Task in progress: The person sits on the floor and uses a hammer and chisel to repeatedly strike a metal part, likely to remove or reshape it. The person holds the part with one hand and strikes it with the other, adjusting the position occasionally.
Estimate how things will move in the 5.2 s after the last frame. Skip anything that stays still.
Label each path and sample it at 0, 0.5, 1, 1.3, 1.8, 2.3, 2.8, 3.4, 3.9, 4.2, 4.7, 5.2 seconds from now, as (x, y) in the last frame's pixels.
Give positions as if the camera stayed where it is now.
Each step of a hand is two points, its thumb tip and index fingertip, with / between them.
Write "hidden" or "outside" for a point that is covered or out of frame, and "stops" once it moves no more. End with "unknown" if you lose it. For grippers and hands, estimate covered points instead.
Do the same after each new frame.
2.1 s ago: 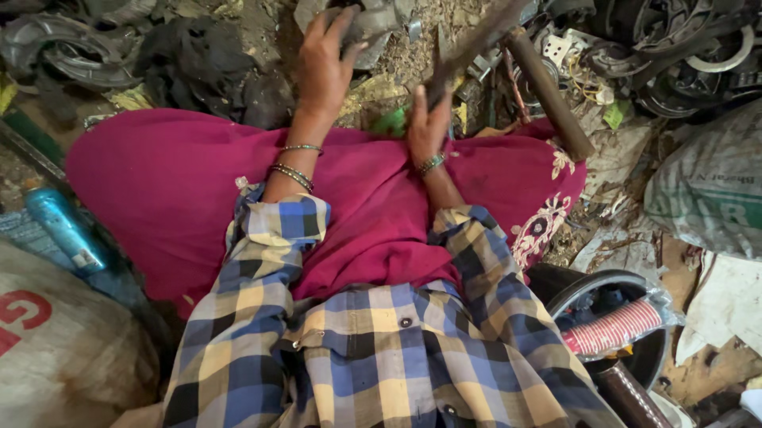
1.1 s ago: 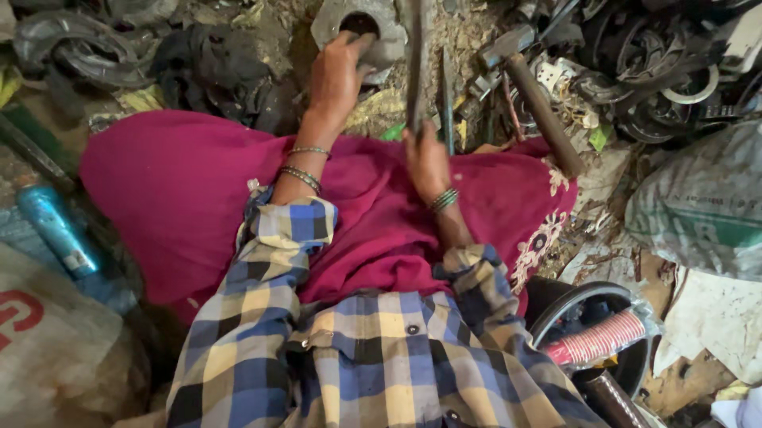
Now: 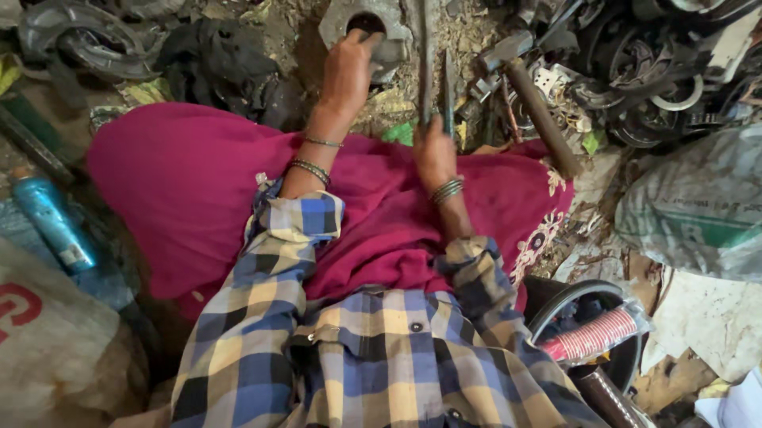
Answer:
long flat dark metal bar: (426, 53) (422, 59) (432, 60) (564, 50) (541, 62) (469, 67) (452, 64) (463, 66) (422, 70) (642, 138) (603, 76) (517, 71)
small grey metal part: (386, 51) (384, 49) (389, 50) (388, 53) (390, 53) (390, 59) (390, 57) (390, 65) (394, 65) stops
left hand: (373, 63)/(380, 35) (372, 59)/(380, 34) (374, 64)/(382, 35) (378, 68)/(381, 38) (372, 62)/(382, 37) (381, 63)/(380, 46) (373, 58)/(381, 40) (378, 63)/(387, 46) stops
right hand: (415, 122)/(435, 109) (417, 127)/(433, 122) (439, 118)/(455, 105) (480, 111)/(487, 103) (480, 115)/(491, 105) (444, 122)/(457, 111) (430, 124)/(442, 120) (441, 122)/(457, 114) (436, 131)/(453, 121) (512, 125)/(517, 114) (491, 121)/(503, 112) (471, 127)/(491, 116)

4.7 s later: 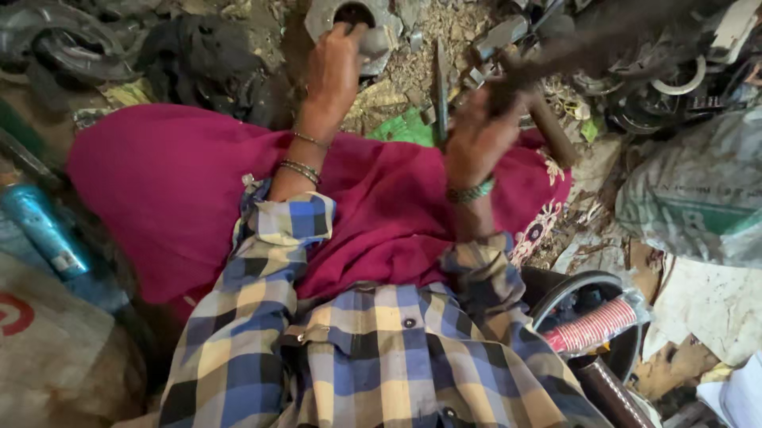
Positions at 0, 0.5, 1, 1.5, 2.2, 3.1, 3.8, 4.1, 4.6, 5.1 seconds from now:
long flat dark metal bar: (583, 45) (499, 46) (464, 52) (412, 53) (478, 53) (502, 78) (419, 56) (609, 68) (487, 55) (464, 57)
right hand: (471, 97)/(483, 88) (454, 106)/(474, 94) (438, 108)/(456, 102) (413, 123)/(429, 113) (451, 107)/(468, 96) (482, 122)/(485, 107) (427, 116)/(441, 108) (484, 104)/(496, 92) (448, 114)/(461, 103) (440, 115)/(453, 107)

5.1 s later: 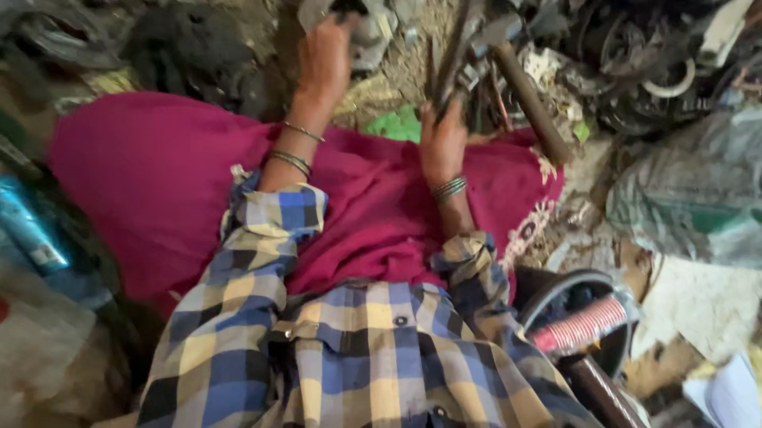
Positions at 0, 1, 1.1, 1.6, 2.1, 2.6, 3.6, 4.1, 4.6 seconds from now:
long flat dark metal bar: (455, 48) (398, 57) (436, 44) (414, 51) (398, 59) (499, 75) (597, 62) (538, 49) (434, 58)
right hand: (430, 105)/(443, 98) (409, 112)/(424, 100) (418, 110)/(435, 101) (416, 106)/(431, 97) (416, 107)/(429, 100) (423, 110)/(434, 106) (456, 103)/(468, 96) (449, 105)/(459, 96) (413, 112)/(421, 110)

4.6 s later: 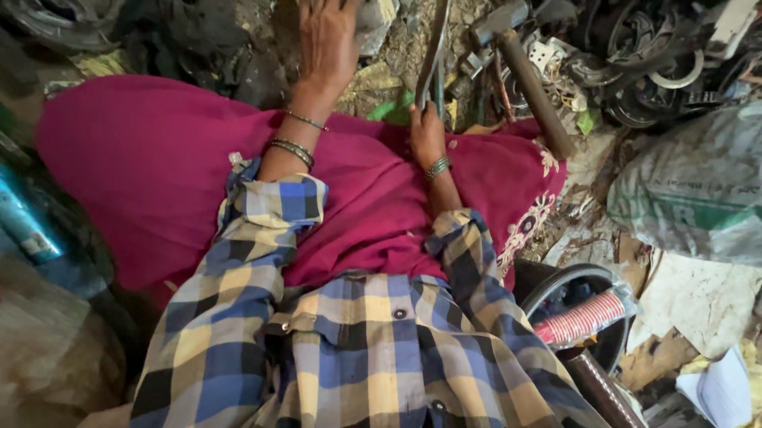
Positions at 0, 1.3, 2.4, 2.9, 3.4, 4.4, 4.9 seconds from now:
long flat dark metal bar: (435, 45) (430, 46) (412, 40) (407, 45) (407, 40) (404, 44) (424, 46)
left hand: (354, 29)/outside outside outside outside outside (367, 1)/outside outside/(368, 5)
right hand: (412, 100)/(420, 99) (404, 105)/(411, 103) (402, 115)/(413, 108) (397, 119)/(410, 116) (400, 115)/(409, 108) (410, 113)/(424, 103) (414, 115)/(427, 108)

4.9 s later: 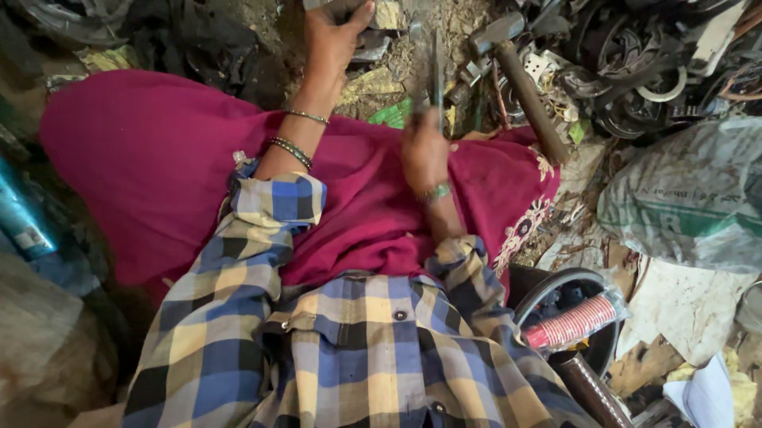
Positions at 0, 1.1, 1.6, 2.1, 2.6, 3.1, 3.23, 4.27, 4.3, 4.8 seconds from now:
long flat dark metal bar: (423, 53) (409, 49) (482, 55) (592, 107) (638, 141) (577, 51) (611, 143) (636, 114) (644, 141) (613, 71)
left hand: (371, 5)/(369, 11) (369, 4)/(369, 7) outside (366, 0)/outside (370, 1)/(366, 6) (372, 6)/(365, 8) (372, 6)/(364, 5) (374, 6)/(363, 9) (372, 5)/(360, 6) (375, 8)/outside
right hand: (411, 119)/(424, 113) (415, 109)/(433, 99) (423, 113)/(437, 104) (436, 110)/(445, 101) (475, 106)/(486, 96) (461, 109)/(473, 99) (455, 108)/(463, 104) (475, 105)/(485, 96) (475, 104)/(482, 97) (469, 112)/(482, 100)

